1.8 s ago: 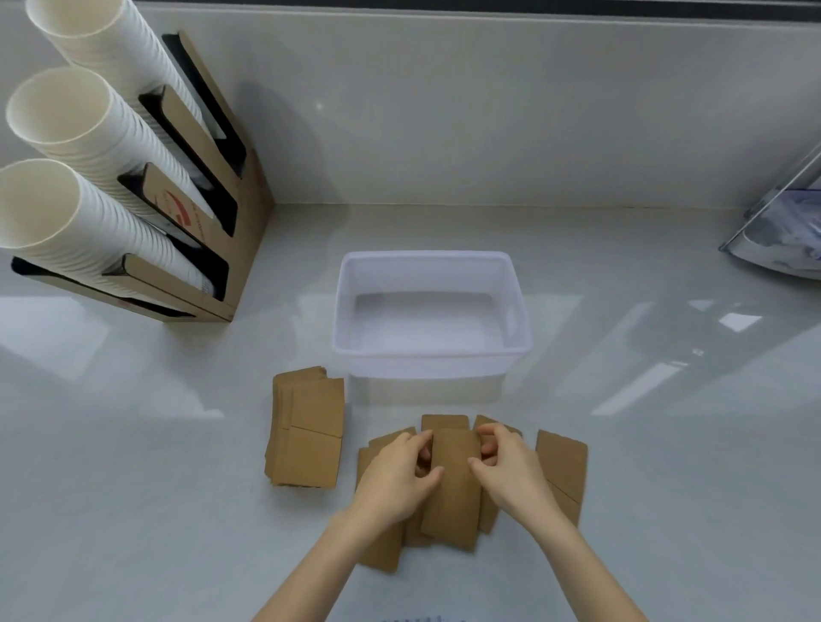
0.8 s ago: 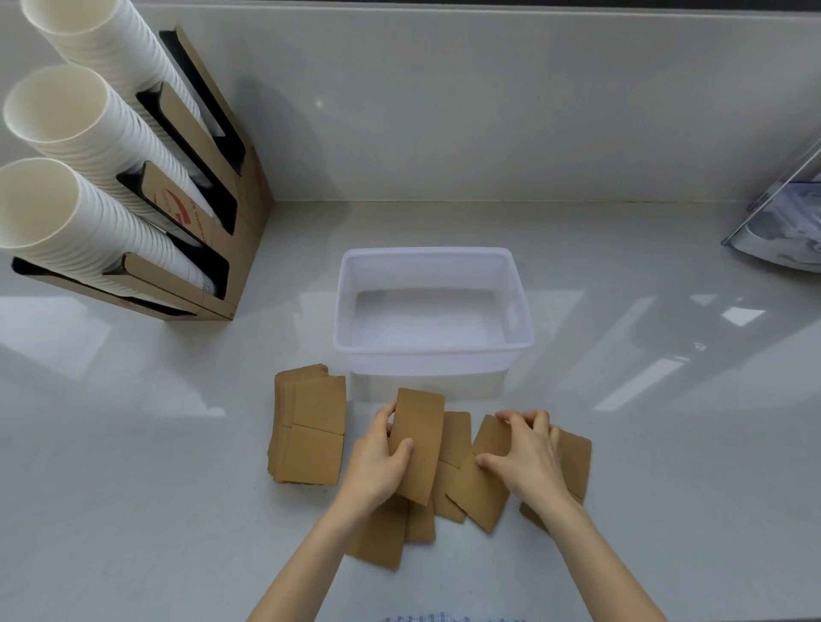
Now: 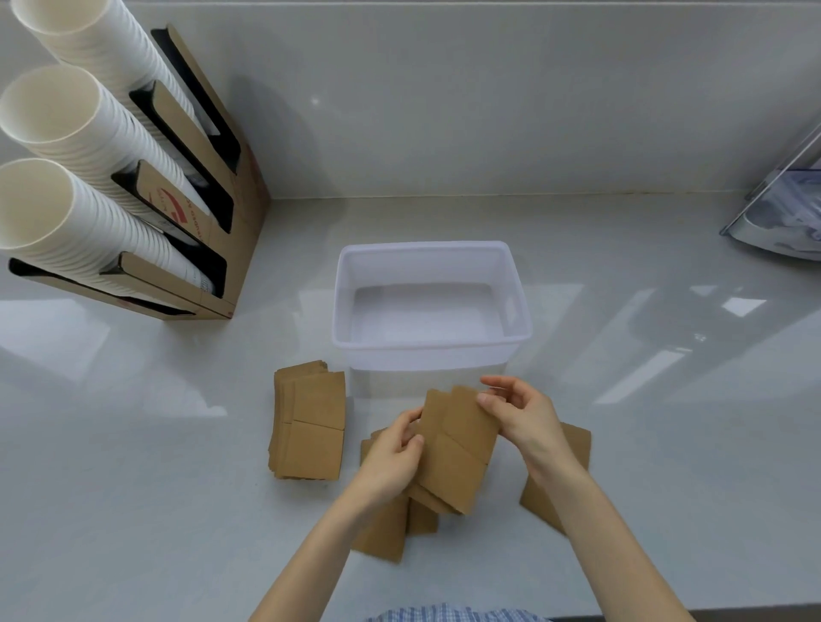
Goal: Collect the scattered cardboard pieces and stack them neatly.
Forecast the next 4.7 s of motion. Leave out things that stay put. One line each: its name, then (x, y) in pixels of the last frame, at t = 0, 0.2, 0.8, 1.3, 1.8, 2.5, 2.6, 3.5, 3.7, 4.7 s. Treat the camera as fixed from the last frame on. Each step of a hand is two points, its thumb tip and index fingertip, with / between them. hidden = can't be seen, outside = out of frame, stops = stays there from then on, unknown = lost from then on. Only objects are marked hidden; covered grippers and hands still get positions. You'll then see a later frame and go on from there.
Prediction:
brown cardboard sleeve: (460, 449) (456, 453) (442, 449) (442, 448) (429, 447) (415, 442) hidden hidden hidden hidden
brown cardboard sleeve: (558, 477) (558, 477) (558, 477) (560, 475) (530, 483) (439, 452) (434, 456) (395, 448) (391, 446) (398, 438)
brown cardboard sleeve: (462, 473) (462, 473) (462, 473) (462, 473) (462, 473) (462, 473) (462, 473) (444, 457) (443, 456) (430, 446)
left hand: (419, 430)/(432, 406) (436, 426)/(441, 410) (438, 429)/(437, 405) (434, 424)/(434, 402) (423, 424)/(422, 402) (420, 414)/(429, 407) (428, 419)/(429, 407) (386, 420)/(393, 403) (384, 418)/(390, 402) (402, 421)/(405, 404)
right hand: (477, 394)/(478, 380) (469, 398)/(471, 384) (523, 409)/(528, 391) (535, 451)/(566, 422) (528, 434)/(535, 420) (453, 397)/(451, 382) (446, 397)/(445, 381) (445, 445)/(458, 397) (448, 446)/(465, 405) (450, 400)/(450, 383)

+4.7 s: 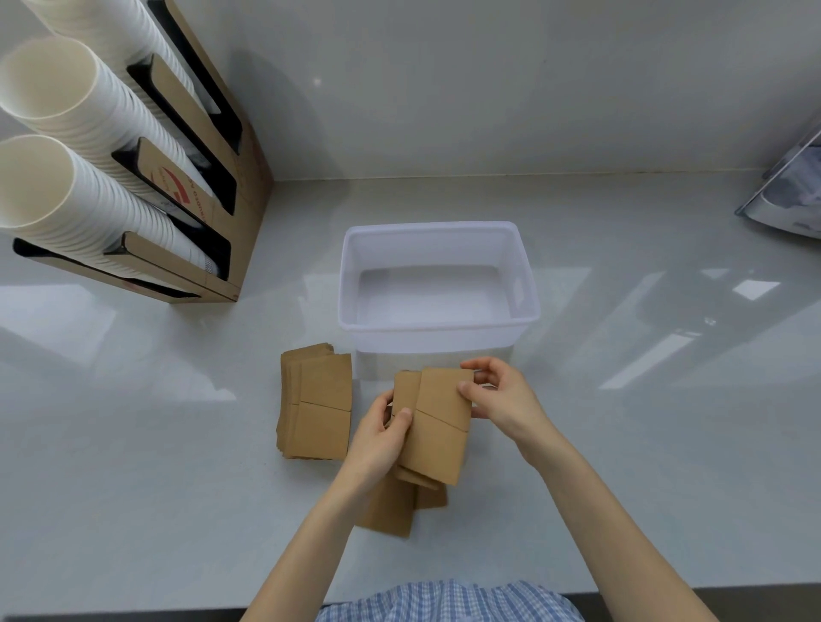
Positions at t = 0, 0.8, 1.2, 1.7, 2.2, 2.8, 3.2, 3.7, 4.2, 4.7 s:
brown cardboard sleeve: (439, 425) (411, 426) (356, 402) (326, 403) (334, 403) (361, 408) hidden hidden hidden hidden
brown cardboard sleeve: (389, 490) (389, 490) (389, 490) (383, 472) (390, 467) (398, 420) (391, 416) (344, 402) (340, 400) (359, 409)
brown cardboard sleeve: (432, 495) (432, 495) (432, 495) (432, 495) (432, 495) (432, 495) (432, 495) (432, 495) (397, 457) (432, 439)
left hand: (408, 402)/(412, 385) (407, 403)/(408, 379) (346, 387)/(352, 365) (325, 389)/(331, 366) (329, 388)/(332, 363) (369, 395)/(386, 377) (393, 394)/(388, 375) (343, 385)/(341, 364) (341, 382)/(336, 363) (358, 389)/(360, 369)
right hand: (457, 381)/(457, 365) (419, 380)/(425, 355) (410, 406)/(413, 382) (389, 446)/(400, 404) (413, 410)/(401, 402) (425, 363)/(420, 349) (406, 361)/(406, 347) (402, 413)/(406, 377) (407, 438)/(416, 395) (458, 374)/(445, 367)

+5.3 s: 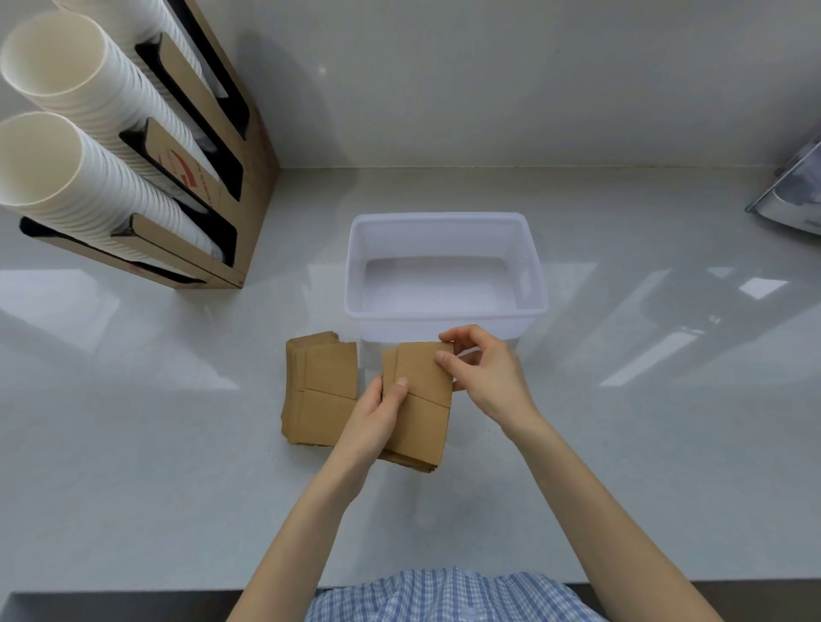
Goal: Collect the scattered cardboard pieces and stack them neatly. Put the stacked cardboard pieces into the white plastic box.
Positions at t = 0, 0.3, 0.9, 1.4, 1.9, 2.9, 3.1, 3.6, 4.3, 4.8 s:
stack of brown cardboard sleeves: (319, 390) (319, 390) (319, 390) (319, 390) (319, 390) (303, 380) (305, 380) (308, 378) (355, 400) (403, 410)
brown cardboard sleeve: (421, 403) (419, 407) (416, 395) (407, 393) (332, 389) (256, 356) (263, 357) (256, 354) hidden hidden
left hand: (409, 373)/(418, 370) (422, 387)/(420, 374) (413, 383)/(406, 355) (408, 378)/(394, 351) (362, 380)/(349, 353) (315, 375)/(285, 356) (315, 375)/(274, 361) (315, 377)/(297, 362) (354, 398)/(347, 382) (404, 425)/(400, 400)
right hand: (439, 348)/(438, 335) (430, 355)/(433, 335) (435, 375)/(419, 383) (423, 381)/(413, 374) (380, 377)/(380, 365) (331, 368)/(357, 359) (331, 368)/(359, 360) (330, 367)/(338, 368) (360, 388)/(386, 371) (397, 406)/(420, 357)

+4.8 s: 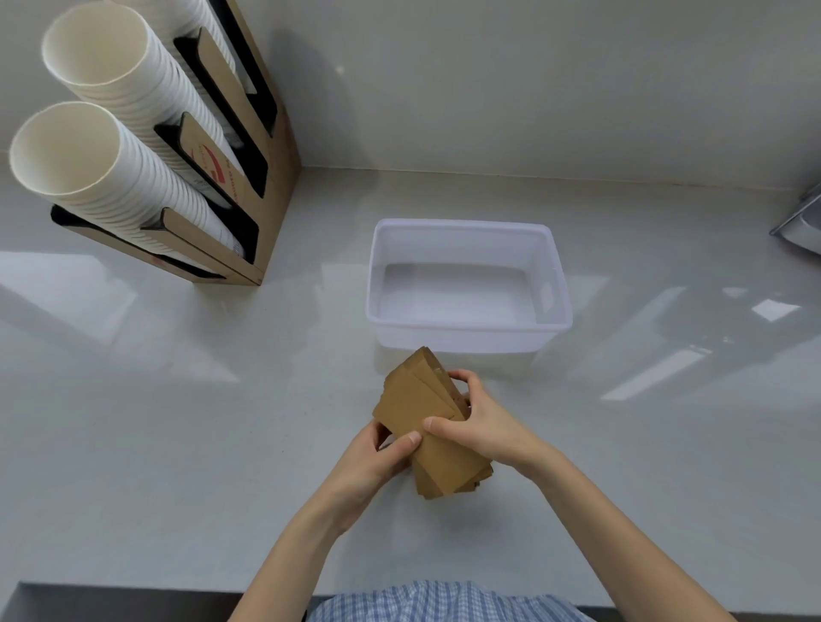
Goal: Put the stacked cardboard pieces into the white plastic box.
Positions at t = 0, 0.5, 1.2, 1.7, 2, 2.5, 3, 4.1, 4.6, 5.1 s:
stack of brown cardboard sleeves: (431, 423) (432, 401) (431, 423) (441, 423) (447, 423) (444, 422) (449, 409) (457, 404) stops
left hand: (423, 435)/(418, 409) (437, 441)/(367, 349) (428, 458)/(406, 385) (418, 457)/(412, 383) (424, 456)/(421, 380) (428, 458)/(407, 363) (446, 442)/(418, 360) (451, 435)/(416, 356) (441, 435)/(420, 366) (429, 425)/(417, 341)
right hand: (417, 416)/(440, 366) (422, 431)/(429, 348) (435, 461)/(447, 355) (447, 464)/(474, 376) (455, 457)/(477, 390) (453, 454)/(474, 372) (458, 435)/(483, 358) (466, 430)/(501, 361) (464, 429)/(482, 361) (461, 448)/(474, 372)

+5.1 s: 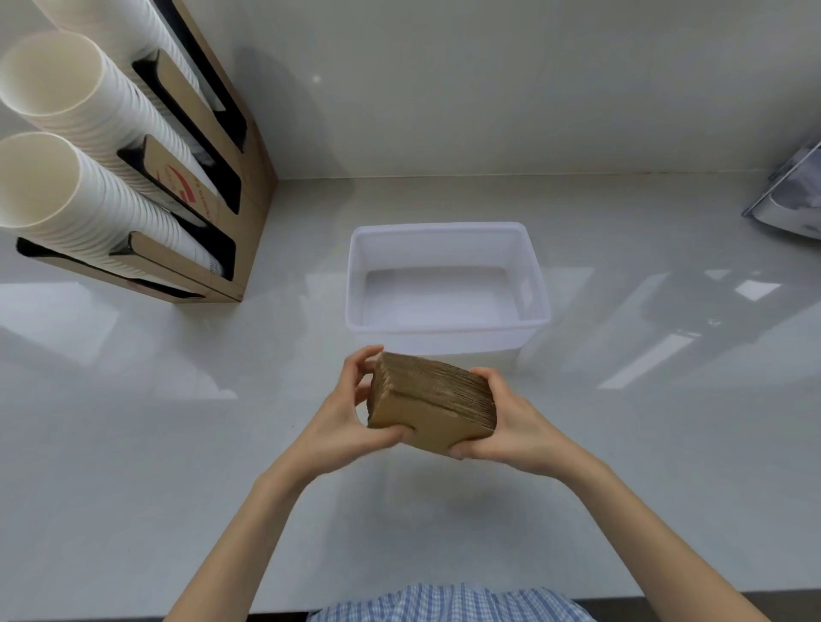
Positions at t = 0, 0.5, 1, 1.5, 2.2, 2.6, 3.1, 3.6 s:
stack of brown cardboard sleeves: (431, 403) (418, 386) (421, 381) (436, 328) (429, 255) (402, 286) (389, 292) (381, 294)
left hand: (411, 430)/(395, 347) (402, 377)/(392, 326) (408, 355)/(393, 307) (389, 270)/(387, 265) (346, 272)/(339, 265) (352, 270)/(346, 256) stops
right hand: (447, 450)/(456, 373) (427, 414)/(430, 357) (406, 370)/(413, 336) (431, 315)/(413, 323) (420, 240)/(419, 258) (388, 272)/(405, 289) (375, 268)/(401, 287) (371, 263)/(385, 285)

